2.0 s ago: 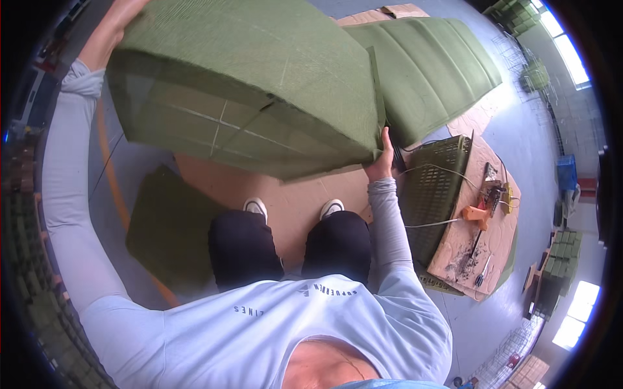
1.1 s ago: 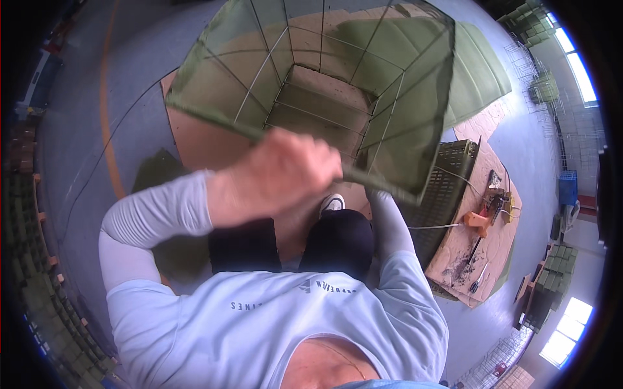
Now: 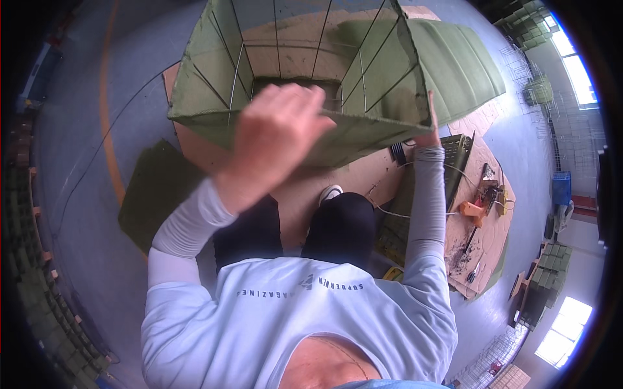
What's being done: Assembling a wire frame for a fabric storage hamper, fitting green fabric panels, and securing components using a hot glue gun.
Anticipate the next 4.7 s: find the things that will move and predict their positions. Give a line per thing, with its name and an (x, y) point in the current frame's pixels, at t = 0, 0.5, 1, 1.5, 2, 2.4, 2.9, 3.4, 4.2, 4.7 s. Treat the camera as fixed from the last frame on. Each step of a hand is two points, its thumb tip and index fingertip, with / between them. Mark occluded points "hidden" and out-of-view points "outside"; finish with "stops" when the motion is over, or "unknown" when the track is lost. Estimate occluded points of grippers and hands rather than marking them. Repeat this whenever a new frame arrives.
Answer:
black-handled scissors: (473, 272) (473, 272) (473, 272) (473, 272) (466, 262) (471, 265) (471, 272) (475, 142) (429, 91) (463, 82)
left hand: (321, 124)/(318, 94) (209, 70)/(188, 51) (242, 39)/(241, 21) (394, 95)/(391, 92) (381, 88)/(377, 94) (384, 86)/(382, 94) (388, 92)/(385, 98) (396, 94)/(395, 102) (408, 104)/(405, 112) (421, 113)/(419, 120)
right hand: (436, 91)/(408, 89) (413, 79)/(408, 76) (431, 92)/(422, 90) (470, 267)/(461, 270) (463, 264)/(465, 266) (467, 266)/(465, 269) (472, 266)/(470, 266) (470, 174)/(484, 149) (439, 101)/(439, 98) (463, 92)/(470, 90)

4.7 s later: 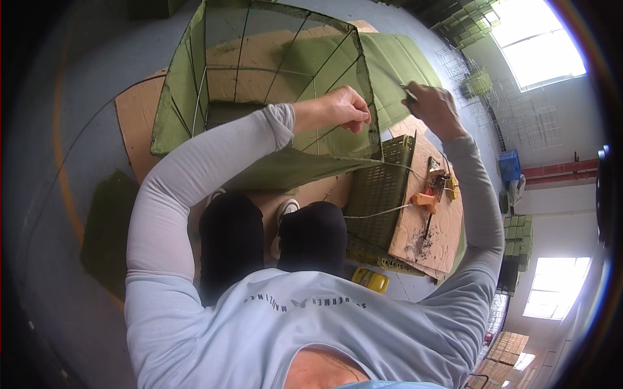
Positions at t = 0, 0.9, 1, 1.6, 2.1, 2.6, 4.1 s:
black-handled scissors: (405, 89) (413, 151) (413, 154) (412, 164) (410, 181) (406, 181) (401, 190)
left hand: (371, 120)/(369, 126) (333, 45)/(330, 48) (335, 46)/(331, 49) (350, 6)/(341, 9) (345, 32)/(343, 36) (342, 35)/(341, 39) (334, 39)/(332, 39)
right hand: (406, 98)/(412, 95) (406, 157)/(407, 154) (405, 159)/(406, 156) (404, 168)/(403, 166) (405, 184)/(402, 183) (401, 182)/(398, 181) (397, 191)/(393, 191)

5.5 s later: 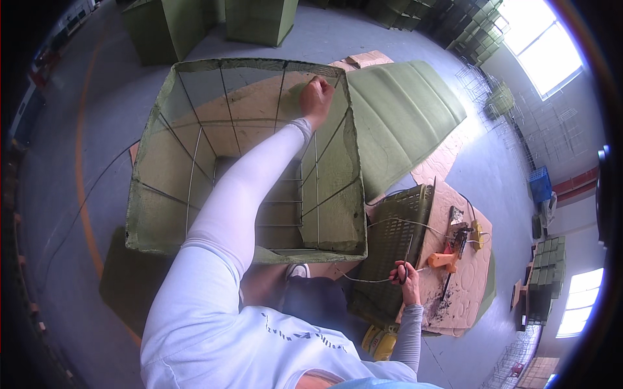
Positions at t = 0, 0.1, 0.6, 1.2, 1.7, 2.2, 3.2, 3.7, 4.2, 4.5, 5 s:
green fabric wire-frame hamper: (251, 163) (251, 163) (251, 163) (251, 163) (251, 163) (251, 163) (250, 224) (263, 263) (265, 227) (252, 190) (254, 184)
black-handled scissors: (406, 263) (406, 264) (402, 265) (402, 269) (402, 275) (401, 275) hidden hidden hidden (393, 267) (395, 268)
left hand: (329, 86)/(327, 89) (329, 91)/(327, 92) (290, 79)/(280, 83) (277, 69)/(274, 71) (271, 84)/(271, 87) (143, 83)/(147, 96) (159, 106)/(164, 80) unknown
right hand: (401, 265)/(397, 264) (401, 265)/(397, 264) (399, 266)/(394, 266) (398, 271)/(393, 271) (399, 277)/(394, 276) (398, 277)/(393, 275) (392, 281)/(392, 273) (397, 277)/(388, 273) (397, 282)/(395, 275) (387, 271)/(383, 269) (391, 269)/(386, 269)

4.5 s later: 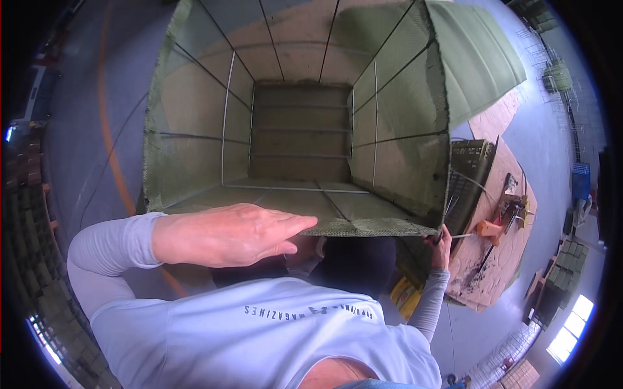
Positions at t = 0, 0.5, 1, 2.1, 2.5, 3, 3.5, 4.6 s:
green fabric wire-frame hamper: (300, 117) (304, 111) (305, 92) (288, 224) (307, 193) (322, 190) (309, 216) (314, 198)
black-handled scissors: (443, 222) (444, 223) (445, 229) (462, 279) (462, 278) (462, 276) (470, 268) (462, 257)
left hand: (293, 259)/(307, 223) (311, 228)/(322, 204) outside (281, 205)/(309, 172) (338, 205)/(369, 106) (415, 169)/(416, 175) (364, 246)/(338, 233) unknown
right hand: (436, 224)/(432, 221) (441, 224)/(434, 222) (443, 231)/(436, 229) (455, 292)/(462, 252) (463, 290)/(460, 257) (464, 286)/(460, 255) (472, 282)/(469, 248) (463, 262)/(460, 238)

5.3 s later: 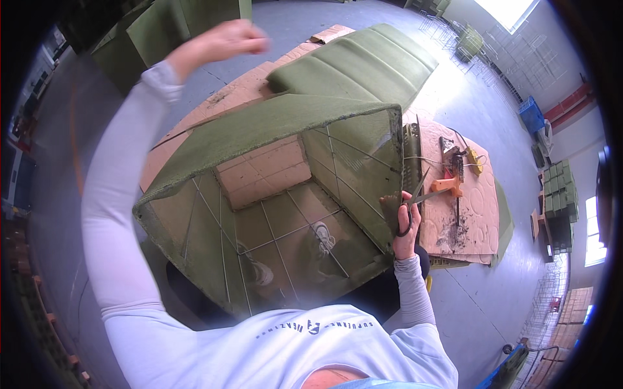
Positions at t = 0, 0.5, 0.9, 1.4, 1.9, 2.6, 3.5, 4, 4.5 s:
green fabric wire-frame hamper: (277, 199) (279, 197) (285, 198) (269, 186) (269, 184) (279, 187) stops
black-handled scissors: (411, 201) (412, 193) (413, 193) (409, 192) (415, 192) (408, 150) (414, 129) (408, 128) (420, 154)
left hand: (268, 45)/(265, 51) (279, 73)/(259, 70) (391, 120)/(379, 118) (326, 95)/(338, 101) (334, 105)/(340, 106) (341, 124)/(347, 118) (346, 129)/(353, 124) (346, 130)/(353, 126) (330, 140)/(336, 141)
right hand: (405, 206)/(402, 194) (404, 195)/(397, 187) (404, 192)/(396, 187) (400, 189)/(394, 186) (409, 191)/(401, 184) (405, 152)/(405, 172) (411, 128)/(415, 152) (407, 125)/(409, 154) (422, 152)/(417, 182)

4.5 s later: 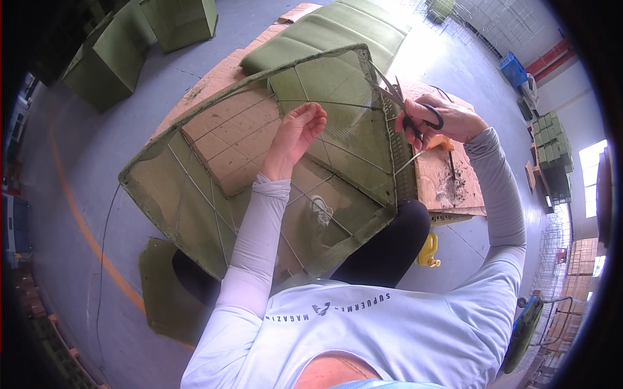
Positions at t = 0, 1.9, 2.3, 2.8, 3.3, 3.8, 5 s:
green fabric wire-frame hamper: (268, 167) (268, 167) (268, 167) (274, 167) (250, 177) (262, 176) (266, 192)
black-handled scissors: (403, 105) (434, 144) (458, 189) (491, 183) (467, 189) stops
left hand: (311, 106)/(317, 107) (325, 189)/(322, 194) (432, 252)/(433, 245) (372, 242)/(379, 212) (328, 212)/(332, 190) (266, 253)/(270, 229) (286, 258)/(280, 233)
right hand: (405, 100)/(405, 132) (440, 151)/(421, 156) (456, 190)/(458, 195) (482, 191)/(485, 194) (424, 162)/(426, 147) (367, 197)/(360, 182) (352, 216)/(345, 205)

